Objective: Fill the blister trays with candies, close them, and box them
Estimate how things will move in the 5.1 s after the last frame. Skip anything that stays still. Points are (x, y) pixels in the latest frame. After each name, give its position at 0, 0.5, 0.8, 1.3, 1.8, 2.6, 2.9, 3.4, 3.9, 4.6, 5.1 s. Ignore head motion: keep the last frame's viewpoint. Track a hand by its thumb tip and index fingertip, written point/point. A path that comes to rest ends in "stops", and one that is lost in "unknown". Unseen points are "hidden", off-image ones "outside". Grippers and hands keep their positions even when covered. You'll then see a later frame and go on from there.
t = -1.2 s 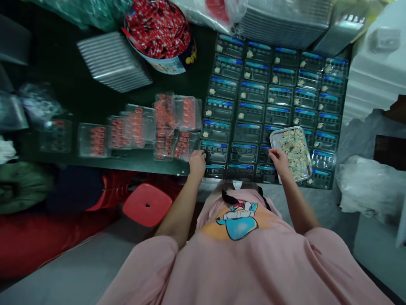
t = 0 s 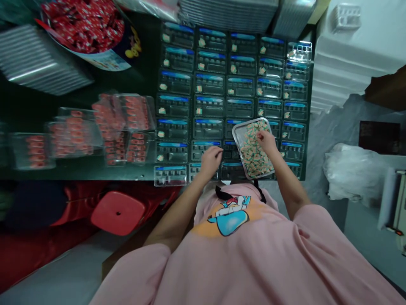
small cream and green candy bunch: hidden (250, 147) (244, 148) (249, 147) (252, 150) (245, 149) (243, 151) (247, 151) (248, 152) (179, 191) (157, 187)
left hand: (221, 153)/(224, 151) (250, 148)/(247, 148) (244, 149)/(240, 149) (248, 148)/(247, 148) (250, 150)/(249, 149) (246, 150)/(243, 148) (244, 154)/(242, 150) (248, 154)/(247, 150) (250, 154)/(251, 148) (188, 189)/(186, 186) (166, 185)/(164, 183)
right hand: (258, 138)/(256, 138) (254, 149)/(254, 147) (254, 152)/(253, 148) (253, 150)/(255, 148) (251, 151)/(252, 148) (253, 150)/(253, 150) (251, 154)/(250, 154) (251, 151)/(249, 150) (250, 153)/(249, 151) (190, 187)/(190, 186) (167, 183)/(167, 182)

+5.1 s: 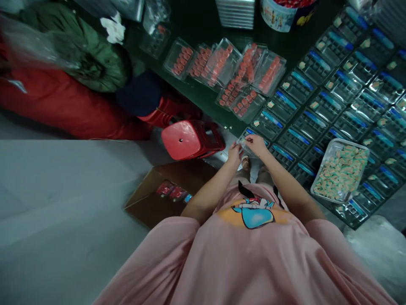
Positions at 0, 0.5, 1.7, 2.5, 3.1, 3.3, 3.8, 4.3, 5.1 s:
small cream and green candy bunch: (244, 141) hidden hidden (263, 142) stops
small cream and green candy bunch: hidden hidden hidden hidden hidden hidden (335, 169) (348, 175) (351, 174)
right hand: (244, 142)/(244, 141) (244, 141)/(243, 140) (333, 168)/(331, 168) (329, 177)/(327, 175) (330, 176)/(329, 171) (329, 175)/(329, 171) (335, 178)/(335, 176) (350, 179)/(348, 176) (357, 181)/(353, 178)

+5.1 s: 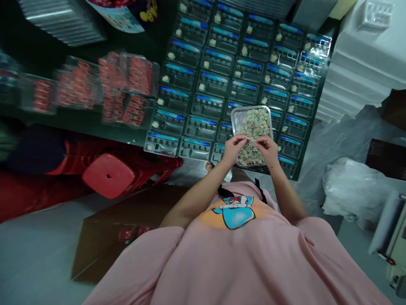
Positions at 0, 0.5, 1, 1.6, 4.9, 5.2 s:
small cream and green candy bunch: (251, 139) (249, 141) (248, 141) (246, 140) (186, 158) (185, 156)
left hand: (247, 140)/(247, 139) (248, 144)/(247, 141) (245, 145)/(245, 140) (244, 143)/(243, 139) (185, 150)/(184, 156) (180, 157)/(182, 162)
right hand: (255, 143)/(255, 141) (250, 145)/(251, 143) (252, 143)/(252, 141) (248, 143)/(250, 142) (215, 152)/(214, 154) (255, 147)/(253, 146)

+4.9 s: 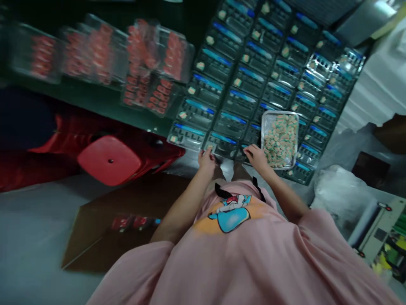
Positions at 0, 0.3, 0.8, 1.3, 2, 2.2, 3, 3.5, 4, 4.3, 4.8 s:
small cream and green candy bunch: hidden hidden hidden (278, 148) (266, 144) (267, 148) (274, 145) (267, 146) (271, 150) (267, 149) (266, 149)
left hand: (210, 145)/(207, 149) (203, 150)/(205, 156) (261, 150)/(262, 146) (276, 150)/(277, 148) (268, 145)/(266, 144) (269, 149)/(266, 147) (276, 146)/(273, 145) (270, 149)/(265, 145) (273, 151)/(269, 149) (269, 151)/(265, 147) (267, 150)/(264, 146)
right hand: (247, 151)/(243, 153) (281, 150)/(278, 149) (277, 151)/(276, 151) (280, 149)/(279, 149) (278, 150)/(277, 147) (277, 150)/(275, 148) (278, 150)/(276, 148) (279, 150)/(276, 149) (275, 150)/(273, 149) (275, 155)/(274, 154) (275, 155)/(273, 154)

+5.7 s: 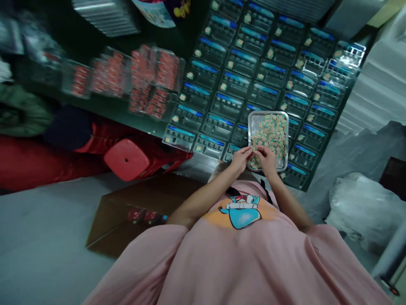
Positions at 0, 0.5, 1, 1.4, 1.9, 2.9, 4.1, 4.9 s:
small cream and green candy bunch: (254, 148) (223, 139) (205, 130) (205, 131) hidden hidden (206, 127) (206, 127)
left hand: (254, 149)/(252, 147) (226, 142)/(224, 140) (199, 140)/(196, 135) (197, 137)/(196, 133) (203, 139)/(208, 131) (210, 132)/(213, 125) (266, 140)/(266, 138) (261, 138)/(262, 132)
right hand: (255, 151)/(254, 147) (226, 143)/(226, 140) (209, 132)/(207, 131) (209, 131)/(208, 132) (210, 130)/(210, 132) (272, 137)/(271, 137) (269, 140)/(268, 139) (272, 129)/(269, 129)

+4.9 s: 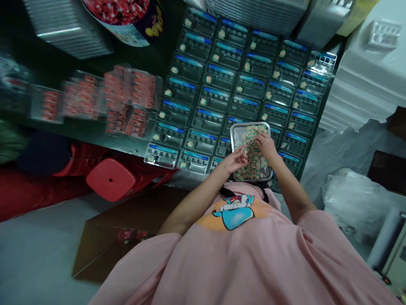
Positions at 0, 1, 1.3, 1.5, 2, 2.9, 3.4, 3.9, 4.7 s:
small cream and green candy bunch: (245, 151) (243, 150) (239, 150) (240, 150) (239, 149) (234, 147) (233, 147) (230, 146) (202, 131)
left hand: (245, 152)/(245, 146) (242, 153)/(240, 149) (239, 151)/(238, 146) (239, 152)/(238, 146) (239, 152)/(239, 144) (234, 149)/(233, 144) (231, 148)/(230, 143) (229, 148)/(229, 144) (195, 138)/(193, 133)
right hand: (256, 141)/(253, 140) (246, 153)/(246, 153) (246, 151)/(247, 151) (247, 150)/(249, 149) (247, 147)/(249, 148) (238, 147)/(238, 148) (246, 147)/(247, 147) (229, 149)/(228, 146) (202, 132)/(201, 130)

